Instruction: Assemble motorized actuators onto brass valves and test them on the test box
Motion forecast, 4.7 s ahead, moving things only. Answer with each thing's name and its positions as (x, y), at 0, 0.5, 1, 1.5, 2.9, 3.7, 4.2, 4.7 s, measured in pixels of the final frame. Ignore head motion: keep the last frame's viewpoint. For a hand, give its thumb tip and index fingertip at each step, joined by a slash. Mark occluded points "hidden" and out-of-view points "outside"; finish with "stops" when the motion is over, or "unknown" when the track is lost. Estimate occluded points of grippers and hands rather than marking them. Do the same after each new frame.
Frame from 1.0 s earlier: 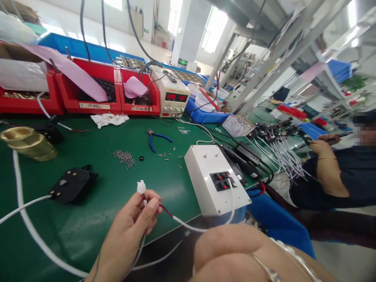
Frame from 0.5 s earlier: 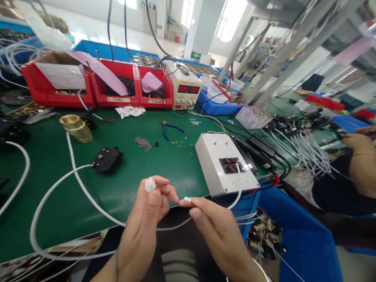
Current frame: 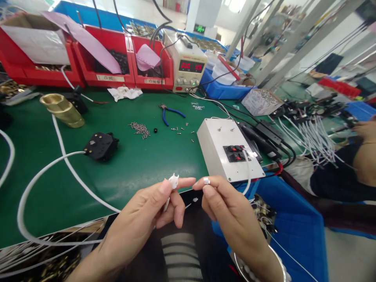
white actuator cable with connector: (173, 182) (183, 186) (191, 198) (190, 195) (199, 195) (193, 196) (172, 194) (180, 202)
white test lead with small plug: (206, 181) (201, 189) (201, 195) (204, 184) (210, 178) (207, 180) (191, 186) (188, 202)
left hand: (175, 177)/(194, 182) (178, 187)/(189, 183) (182, 196)/(194, 193) (185, 199)/(198, 188) (161, 201)/(150, 229) unknown
right hand: (203, 185)/(190, 187) (203, 192)/(193, 207) (202, 197)/(200, 215) (193, 198)/(193, 203) (201, 187)/(196, 200) (193, 189)/(190, 196) (192, 187)/(184, 197) (186, 204)/(190, 223)

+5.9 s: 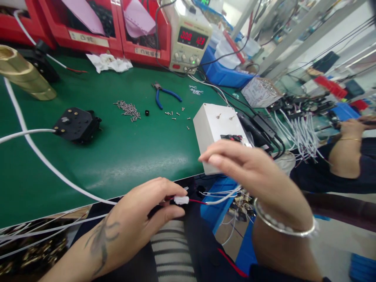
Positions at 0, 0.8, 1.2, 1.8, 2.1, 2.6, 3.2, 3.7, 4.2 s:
black motorized actuator: (77, 125) (67, 122) (122, 147) (164, 187) (163, 187) (161, 191) (149, 202) (150, 207) (154, 200)
white test lead with small plug: (207, 203) (232, 195) stops
left hand: (178, 201)/(183, 195) (69, 119)/(59, 119) (117, 152)/(115, 139) (134, 196)/(136, 184) (134, 197)/(137, 192) (132, 199)/(136, 195) (155, 221)/(151, 168) (154, 217)/(156, 179) (141, 207)/(153, 158)
right hand: (204, 153)/(201, 161) (247, 90)/(234, 100) (183, 163)/(159, 160) (184, 180)/(164, 172) (183, 181)/(165, 168) (184, 187)/(171, 170) (166, 212)/(157, 173) (165, 221)/(156, 175) (174, 204)/(168, 168)

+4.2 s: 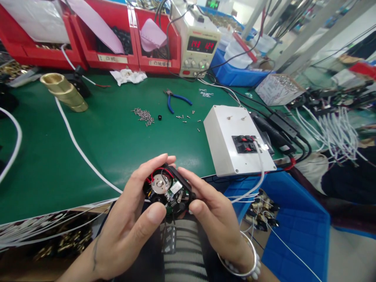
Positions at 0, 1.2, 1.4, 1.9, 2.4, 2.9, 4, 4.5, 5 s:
black motorized actuator: (169, 192) (165, 163) (169, 160) (169, 146) (169, 146) (180, 146) (181, 166) (180, 174) (180, 160)
brass valve: outside outside outside outside (143, 198) (210, 190) (188, 195) (189, 200) (186, 192)
left hand: (157, 200)/(167, 158) (168, 158)/(162, 137) (57, 111)/(56, 104) outside (98, 174)/(135, 163) (198, 152)/(178, 158) (171, 172)/(182, 140) (171, 189)/(183, 146) (169, 169)/(177, 138)
right hand: (186, 200)/(180, 167) (186, 162)/(182, 157) (177, 164)/(180, 155) (172, 160)/(186, 144) (176, 188)/(164, 171) (202, 213)/(195, 170) (184, 210)/(178, 181) (183, 222)/(173, 189) (183, 195)/(180, 189)

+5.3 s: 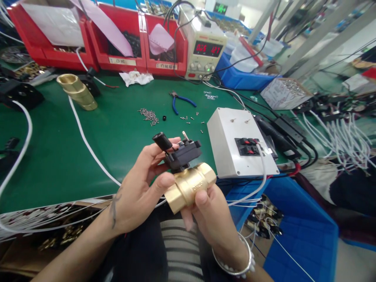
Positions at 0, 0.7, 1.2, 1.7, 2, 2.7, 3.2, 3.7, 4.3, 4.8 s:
black motorized actuator: (183, 154) (165, 163) (159, 142) (169, 146) (167, 146) (166, 147) (164, 145) (151, 140) (149, 128) (149, 131)
brass valve: (190, 186) (153, 151) (160, 154) (173, 161) (174, 161) (171, 162) (170, 157) (144, 132) (144, 139) (146, 140)
left hand: (174, 177)/(177, 140) (153, 148)/(169, 139) (166, 157)/(167, 141) (177, 170)/(173, 146) (176, 171)/(172, 146) (177, 170)/(173, 146) (176, 160)/(173, 145) (151, 132)/(158, 125) (151, 136)/(159, 129) (154, 138)/(161, 130)
right hand: (197, 189)/(180, 189) (209, 130)/(202, 131) (203, 132)/(198, 132) (178, 143)/(177, 147) (176, 144)/(175, 152) (179, 147)/(177, 153) (178, 142)/(174, 147) (188, 166)/(184, 167) (168, 193)/(157, 191) (168, 201)/(166, 204)

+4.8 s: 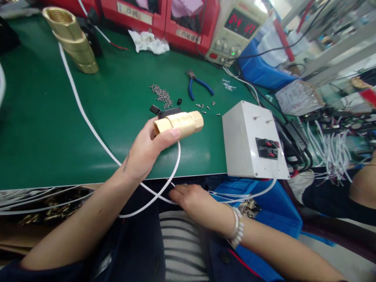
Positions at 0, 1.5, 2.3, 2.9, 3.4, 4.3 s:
black motorized actuator: (170, 114) (198, 139) (193, 138) (192, 139) (197, 137) (199, 137)
brass valve: (179, 125) (203, 159) stops
left hand: (182, 124)/(183, 114) (208, 167)/(201, 139) (206, 166)/(199, 139) (207, 167)/(200, 139) (209, 165)/(201, 139) (212, 164)/(198, 138)
right hand: (173, 192)/(170, 194) (207, 100)/(200, 99) (205, 137)/(202, 141) (201, 135)/(194, 132) (199, 96)/(194, 97) (196, 99)/(190, 97)

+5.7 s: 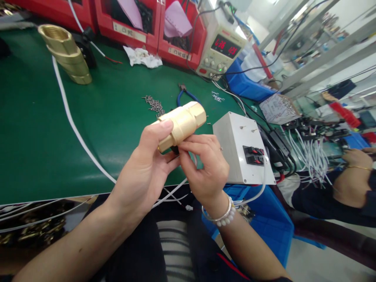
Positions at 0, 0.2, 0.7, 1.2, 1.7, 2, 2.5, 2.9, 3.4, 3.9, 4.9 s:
black motorized actuator: (176, 149) (173, 143) (153, 125) (170, 139) (171, 149) (171, 149) (170, 139) (172, 139) (176, 141) (187, 159) (180, 139)
brass valve: (181, 125) (173, 123) (139, 104) (163, 120) (174, 125) (174, 125) (161, 120) (163, 123) (167, 125) (185, 137) (187, 154)
left hand: (170, 117)/(186, 113) (167, 116)/(174, 111) (127, 95)/(145, 81) (156, 114)/(167, 109) (169, 121)/(182, 115) (168, 120)/(181, 114) (158, 114)/(161, 109) (160, 114)/(167, 106) (164, 117)/(172, 108) (178, 129)/(192, 122) (194, 157)/(181, 138)
right hand: (183, 144)/(174, 148) (188, 140)/(182, 138) (191, 155)/(186, 153) (198, 159)/(191, 158) (181, 147)/(173, 149) (180, 145)/(173, 148) (207, 121)/(199, 116) (200, 125)/(196, 122) (197, 134)/(189, 134) (199, 156)/(194, 155) (253, 120)/(254, 116)

